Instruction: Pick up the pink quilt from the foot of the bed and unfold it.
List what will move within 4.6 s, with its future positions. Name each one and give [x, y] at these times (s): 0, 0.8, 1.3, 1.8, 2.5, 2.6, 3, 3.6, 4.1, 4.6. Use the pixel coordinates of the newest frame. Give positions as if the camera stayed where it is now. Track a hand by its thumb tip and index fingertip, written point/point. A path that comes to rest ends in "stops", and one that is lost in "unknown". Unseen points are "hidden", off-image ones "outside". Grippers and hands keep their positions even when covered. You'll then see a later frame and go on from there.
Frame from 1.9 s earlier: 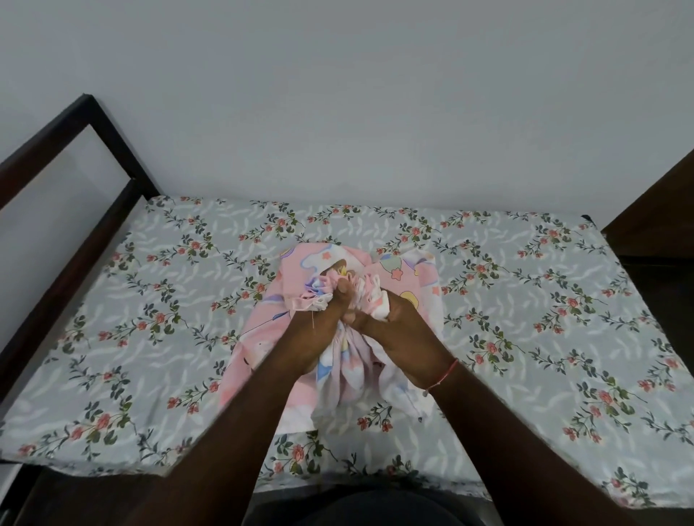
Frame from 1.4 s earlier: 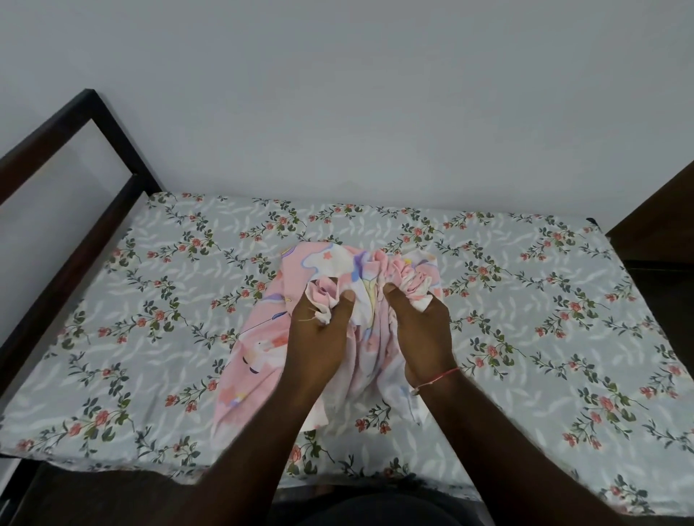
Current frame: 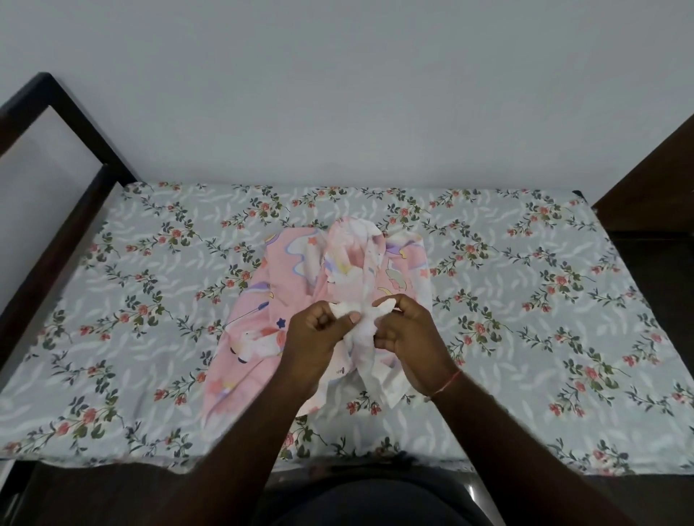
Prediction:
pink cartoon-print quilt: [331, 298] [302, 311] [311, 318] [331, 330] [376, 316] [378, 314] [375, 313] [357, 326] [353, 319] [350, 321]
left hand: [359, 313]/[344, 327] [324, 315]/[340, 328] [322, 338]/[322, 349] [364, 358]/[369, 364] [313, 340]/[319, 341] [308, 334]/[316, 335] [274, 342]/[282, 337] [188, 365]/[195, 363] [147, 336]/[155, 340] [146, 330]/[153, 332]
right hand: [376, 318]/[371, 311] [341, 321]/[347, 325] [340, 346]/[341, 336] [364, 348]/[359, 347] [419, 263]/[416, 262] [418, 260]/[411, 258] [417, 279]/[418, 278] [427, 259]/[427, 260] [434, 249]/[446, 242] [432, 248]/[443, 247]

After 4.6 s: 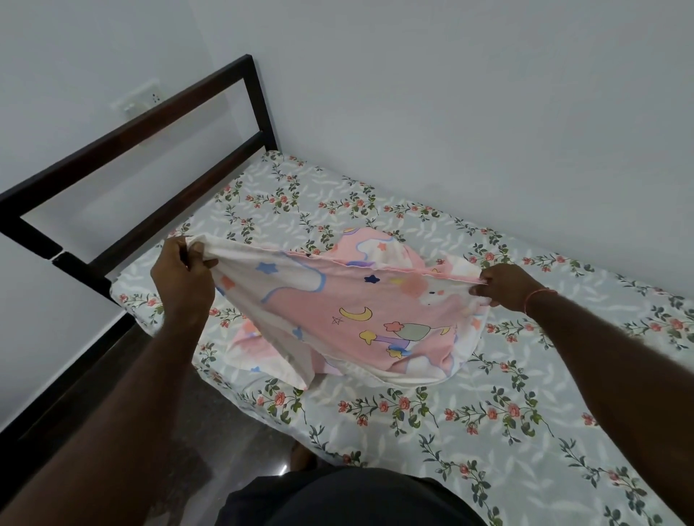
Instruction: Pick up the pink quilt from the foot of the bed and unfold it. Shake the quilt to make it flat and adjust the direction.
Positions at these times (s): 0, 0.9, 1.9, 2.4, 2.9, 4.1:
pink cartoon-print quilt: [349, 314] [338, 156] outside outside outside outside
left hand: [195, 242]/[199, 246] outside outside unknown
right hand: [472, 291]/[486, 296] outside/[582, 16] unknown

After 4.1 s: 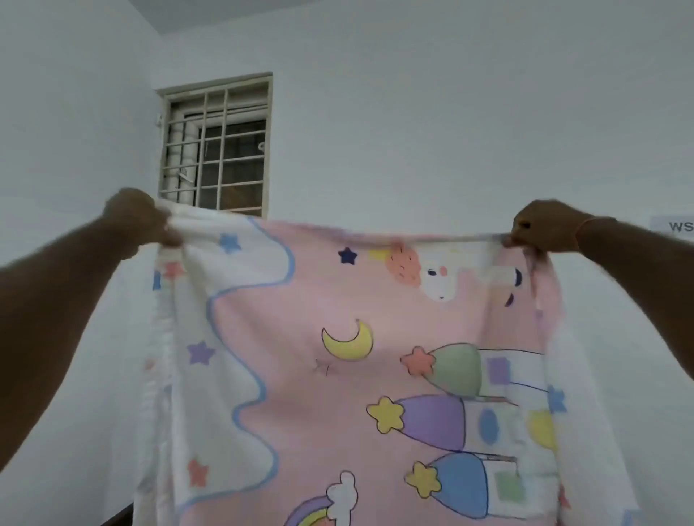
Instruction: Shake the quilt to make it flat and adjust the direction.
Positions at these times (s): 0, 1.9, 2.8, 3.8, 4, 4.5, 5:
pink cartoon-print quilt: [363, 385] outside outside outside outside outside outside
left hand: [200, 216]/[177, 224] [185, 421]/[184, 426] outside outside outside outside outside
right hand: [504, 238]/[527, 247] [499, 505]/[522, 510] outside outside outside outside outside

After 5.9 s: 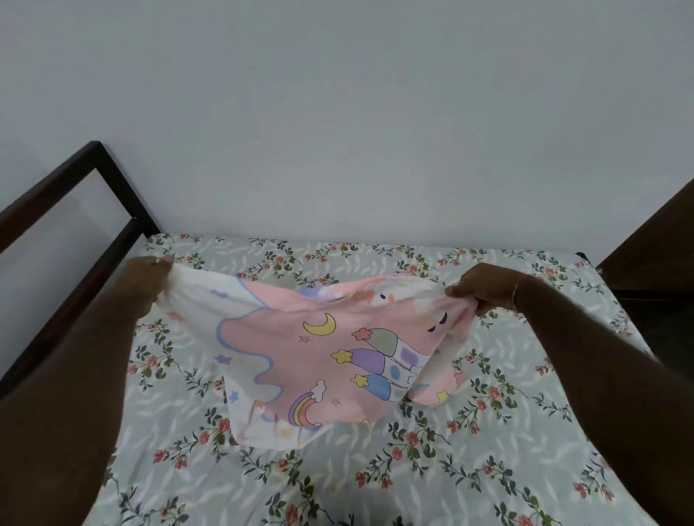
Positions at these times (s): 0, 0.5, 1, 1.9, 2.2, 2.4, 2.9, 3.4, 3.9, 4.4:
pink cartoon-print quilt: [323, 349] [335, 370] [347, 378] [348, 375] [359, 370] [358, 366] [349, 352] [337, 313] outside outside
left hand: [170, 265]/[166, 271] [369, 312]/[372, 293] [394, 338]/[375, 343] [330, 336]/[323, 341] [303, 316]/[293, 327] [286, 305]/[279, 315] [243, 286]/[236, 295] [184, 175]/[180, 175] unknown
right hand: [448, 292]/[461, 301] [388, 308]/[404, 315] [397, 331]/[400, 335] [427, 379]/[433, 375] [435, 342]/[443, 340] [441, 332]/[455, 338] [458, 306]/[468, 300] [485, 202]/[507, 199] outside unknown

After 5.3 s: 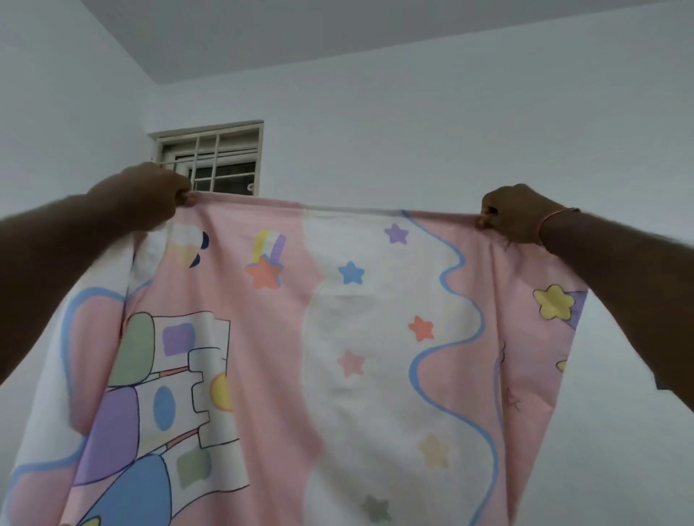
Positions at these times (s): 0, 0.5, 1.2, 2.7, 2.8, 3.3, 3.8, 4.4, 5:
pink cartoon-print quilt: [298, 374] [293, 373] [291, 385] outside outside outside outside outside outside
left hand: [182, 194]/[174, 205] [174, 201]/[167, 212] [174, 202]/[166, 213] [198, 484]/[179, 507] outside outside outside outside [246, 499]/[243, 502]
right hand: [477, 217]/[488, 219] [472, 214]/[481, 213] [478, 215]/[489, 214] outside outside outside outside outside [399, 452]/[419, 445]

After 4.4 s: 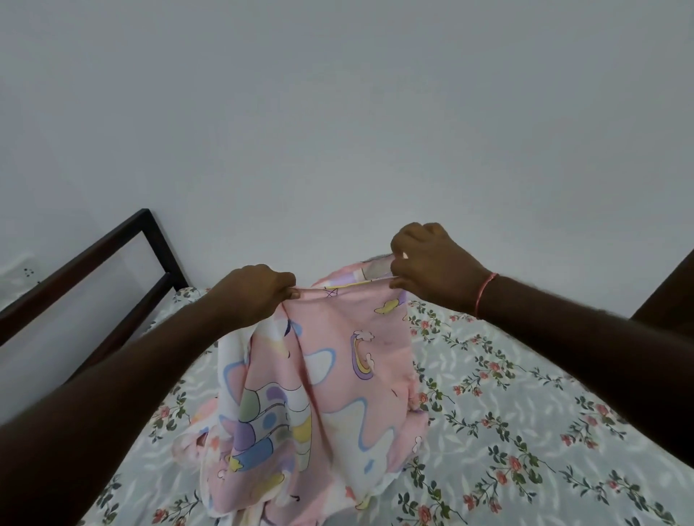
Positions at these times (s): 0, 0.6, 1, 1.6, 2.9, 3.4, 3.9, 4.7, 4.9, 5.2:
pink cartoon-print quilt: [317, 401] [281, 253] outside outside outside [239, 46] [318, 435] [323, 409] [315, 412] [323, 419]
left hand: [296, 286]/[278, 291] [206, 109]/[205, 116] outside outside unknown
right hand: [396, 283]/[409, 276] [387, 27]/[416, 9] unknown

